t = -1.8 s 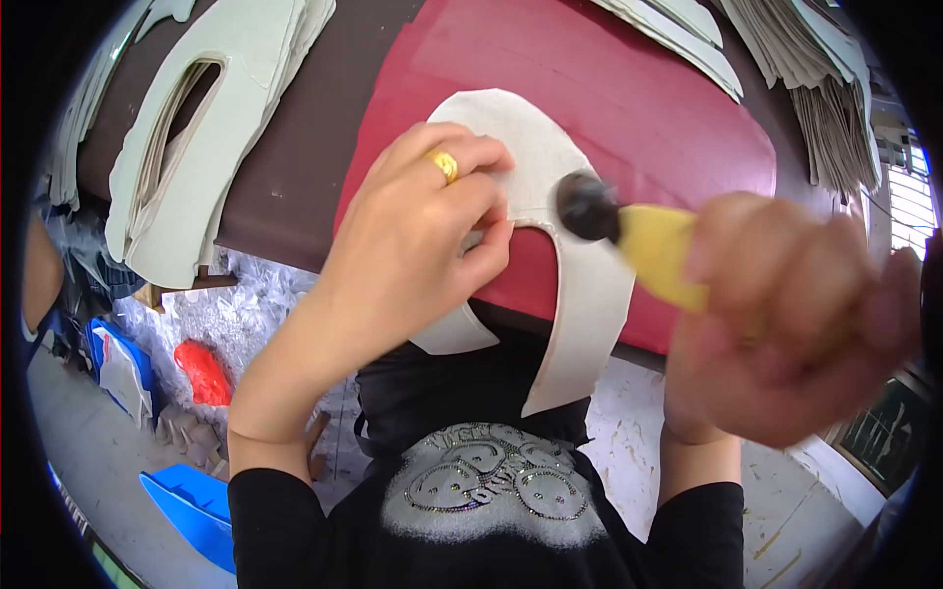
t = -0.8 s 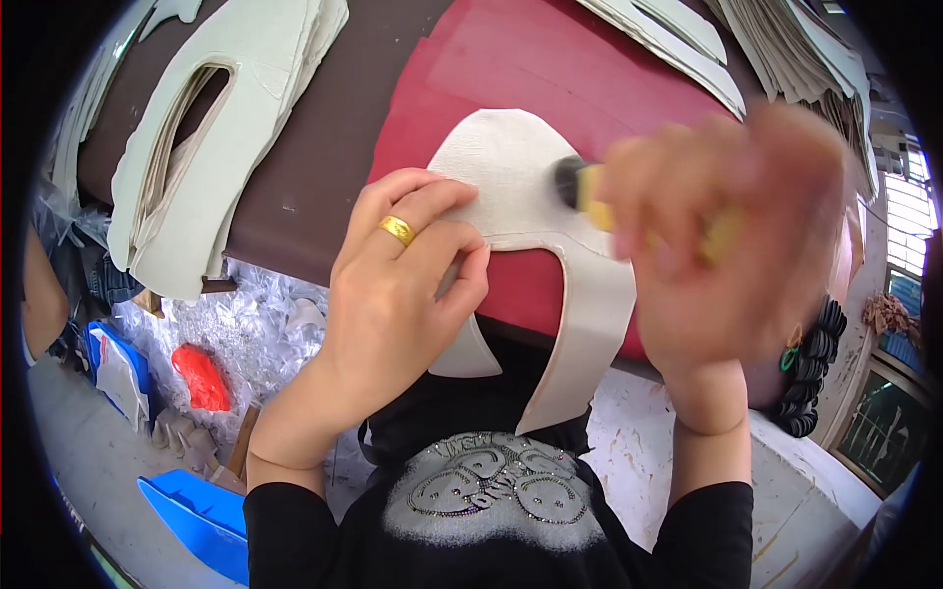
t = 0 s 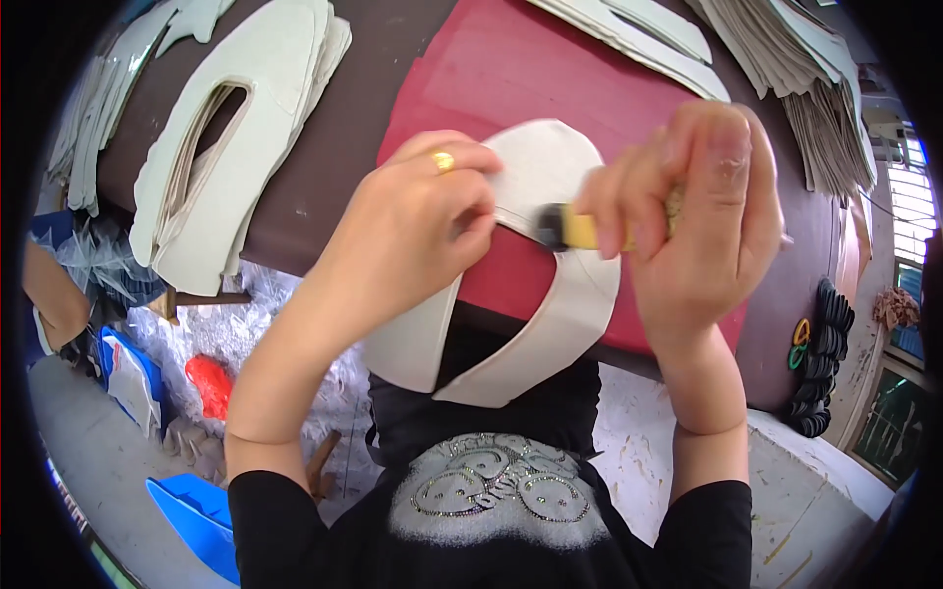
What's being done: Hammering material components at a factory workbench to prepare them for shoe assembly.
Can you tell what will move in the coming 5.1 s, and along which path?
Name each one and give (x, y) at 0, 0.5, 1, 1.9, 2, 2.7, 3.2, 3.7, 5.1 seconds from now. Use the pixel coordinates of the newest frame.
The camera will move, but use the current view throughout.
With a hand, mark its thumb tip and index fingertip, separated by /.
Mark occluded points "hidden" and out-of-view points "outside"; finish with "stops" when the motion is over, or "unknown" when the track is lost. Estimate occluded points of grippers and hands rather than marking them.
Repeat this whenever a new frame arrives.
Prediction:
hammer with yellow tape and wooden handle: (584, 231) (689, 320) (676, 271) (639, 251) (550, 276) (651, 256) (596, 306) (697, 232) (632, 261)
white U-shaped shoe upper: (541, 184) (641, 264) (637, 309) (611, 295) (554, 208) (650, 323) (662, 257) (649, 295) (631, 318)
left hand: (483, 219)/(485, 218) (577, 257)/(583, 256) (572, 248)/(576, 246) (470, 272)/(470, 267) (466, 278)/(469, 273) (522, 266)/(528, 258) (476, 276)/(483, 268) (491, 314)/(487, 261) (516, 252)/(520, 244)
right hand: (728, 146)/(674, 168) (813, 293)/(761, 294) (818, 254)/(766, 262) (756, 162)/(683, 161) (740, 152)/(678, 146) (786, 207)/(751, 214) (756, 182)/(705, 197) (890, 252)/(856, 237) (778, 181)/(739, 198)

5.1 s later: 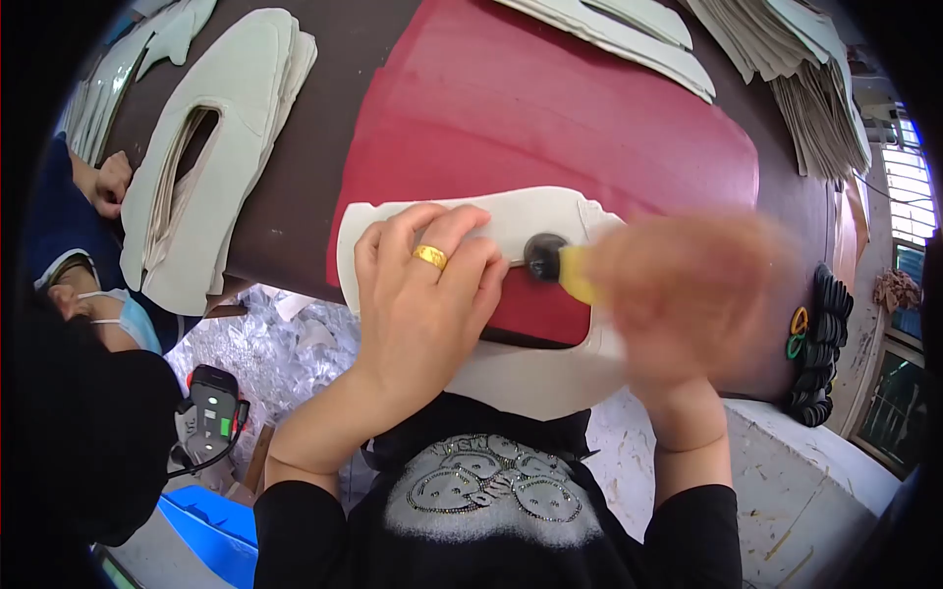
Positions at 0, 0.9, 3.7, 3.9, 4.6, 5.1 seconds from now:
hammer with yellow tape and wooden handle: (581, 272) (582, 276) (728, 310) (730, 310) (765, 349) (694, 336)
white U-shaped shoe upper: (607, 324) (609, 315) (234, 76) stops
white U-shaped shoe upper: (560, 6) (560, 6) (528, 4) outside (419, 231) (394, 228)
left hand: (485, 266)/(486, 259) (421, 287)/(423, 283) (509, 4)/outside outside (412, 170)/(403, 142) (570, 310)/(575, 302)
right hand: (738, 171)/(692, 195) (697, 180)/(610, 205) (813, 313)/(789, 306) (811, 305)/(789, 305) (852, 359)/(835, 362) (792, 324)/(733, 328)

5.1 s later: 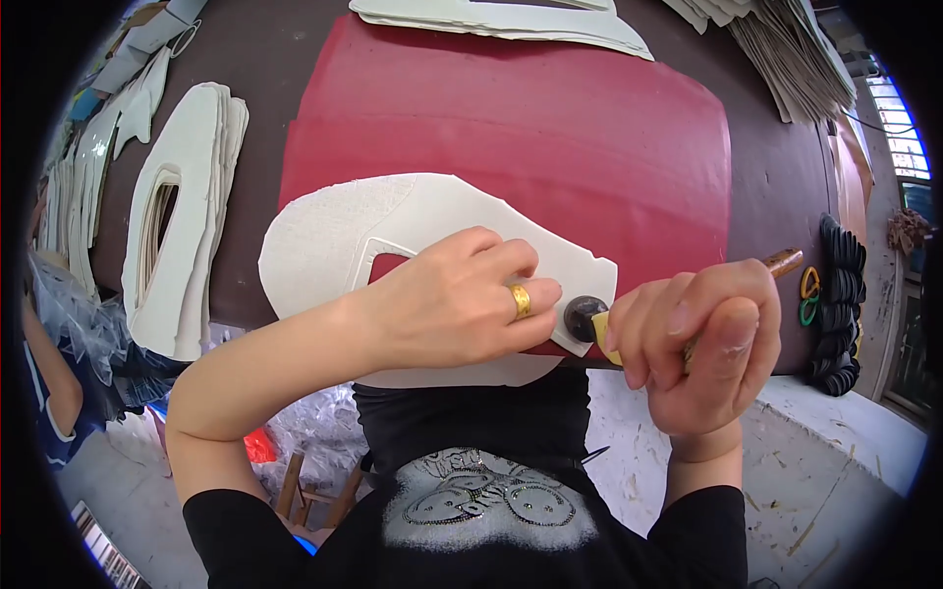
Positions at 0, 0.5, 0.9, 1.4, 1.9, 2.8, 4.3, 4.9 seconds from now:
hammer with yellow tape and wooden handle: (609, 334) (621, 370) (611, 379) (540, 320) (449, 269) (354, 230) (475, 343) (409, 296)
white U-shaped shoe upper: (332, 258) (333, 270) (334, 250) (314, 257) (285, 251) (260, 227) (370, 197) (388, 206)
left hand: (520, 310)/(521, 302) (543, 306)/(541, 303) (511, 295)/(510, 290) (455, 269)/(449, 265) (400, 250)/(391, 245) (344, 227)/(336, 229) (434, 268)/(429, 274) (418, 267)/(415, 272)
right hand: (749, 305)/(672, 316) (777, 283)/(699, 316) (738, 230)/(662, 279) (680, 173)/(597, 235) (580, 90)/(494, 182) (350, 31)/(312, 109) (641, 183)/(532, 241) (540, 114)/(458, 174)

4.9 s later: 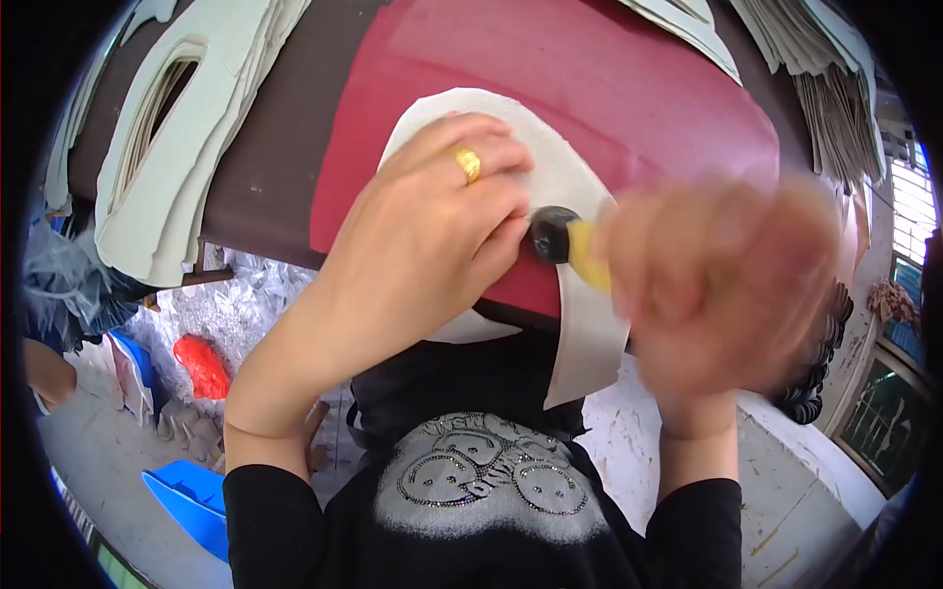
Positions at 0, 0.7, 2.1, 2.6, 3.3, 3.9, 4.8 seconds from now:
hammer with yellow tape and wooden handle: (592, 253) (580, 213) (632, 316) (717, 332) (600, 227) (589, 177) (626, 271)
white U-shaped shoe upper: (494, 140) (502, 175) (607, 239) (607, 251) (603, 275) (584, 264) (631, 310)
left hand: (509, 217)/(509, 222) (460, 224)/(467, 224) (526, 219)/(527, 220) (528, 219)/(534, 220) (472, 232)/(484, 226) (450, 239)/(458, 236) (485, 241)/(495, 238)
right hand: (801, 157)/(730, 161) (773, 124)/(696, 122) (873, 414)/(838, 457) (802, 195)/(767, 144) (765, 111)/(735, 53) (763, 102)/(678, 99) (803, 244)/(724, 208)

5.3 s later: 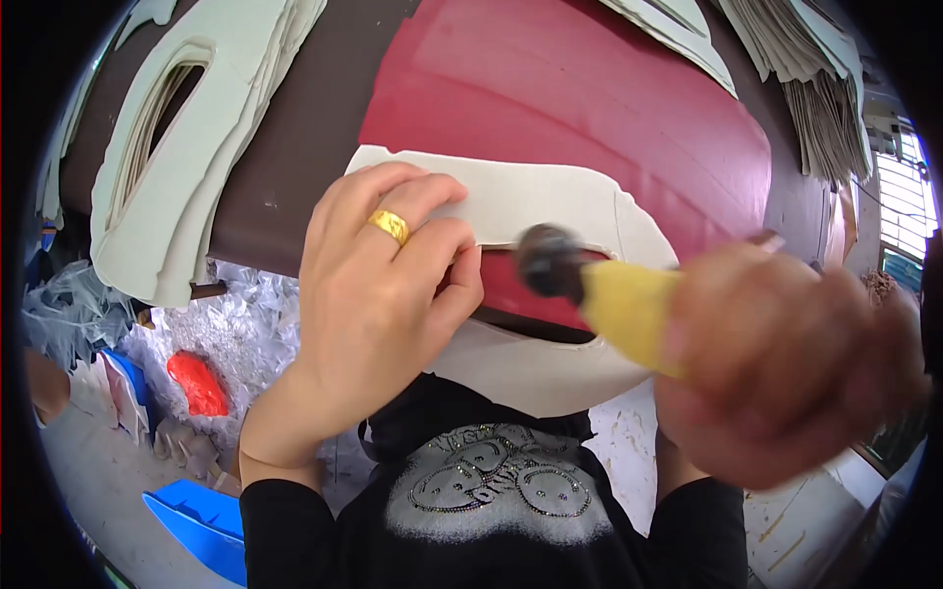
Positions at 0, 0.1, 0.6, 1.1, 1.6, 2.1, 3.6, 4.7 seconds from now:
hammer with yellow tape and wooden handle: (634, 309) (549, 247) (432, 290) (607, 239) (760, 345) (750, 296) (761, 301) (763, 362)
white U-shaped shoe upper: (645, 265) (617, 309) (600, 213) (626, 289) (566, 243) (549, 274) (198, 51) (198, 51)
white U-shaped shoe upper: (634, 7) (634, 7) (634, 7) (634, 7) (634, 7) (634, 7) (677, 52) (383, 218)
left hand: (451, 257)/(458, 248) (424, 260)/(429, 251) (369, 262)/(369, 257) (355, 259)/(353, 249) (507, 354)/(513, 290) (506, 262)/(500, 231) unknown
right hand: (771, 161)/(709, 171) (754, 148)/(688, 166) (738, 129)/(624, 186) (915, 272)/(873, 321) (891, 378)/(864, 376) (850, 333)/(826, 324) (836, 314)/(821, 302) (828, 298)/(777, 306)

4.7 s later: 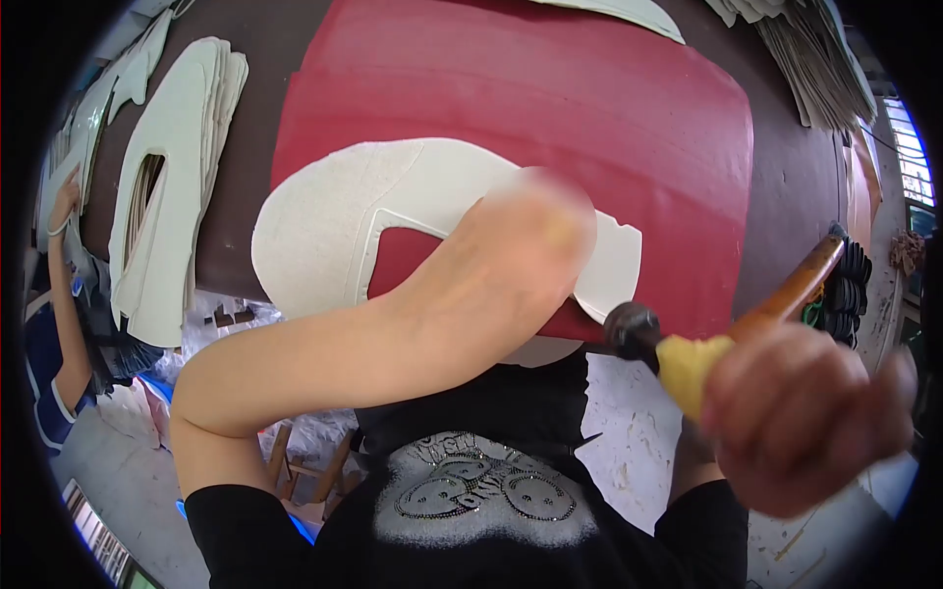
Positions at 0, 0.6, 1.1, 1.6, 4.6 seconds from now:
hammer with yellow tape and wooden handle: (695, 371) (674, 365) (567, 289) (455, 231) (368, 250)
white U-shaped shoe upper: (327, 247) (330, 250) (318, 239) (292, 232) (433, 183)
left hand: (548, 287)/(560, 279) (525, 272)/(526, 268) (471, 248)/(478, 243) (412, 221)/(408, 225) (382, 245)/(378, 246)
right hand: (800, 264)/(719, 288) (790, 233)/(724, 293) (743, 207)/(648, 230) (661, 112)/(527, 104) (554, 76)/(373, 130)

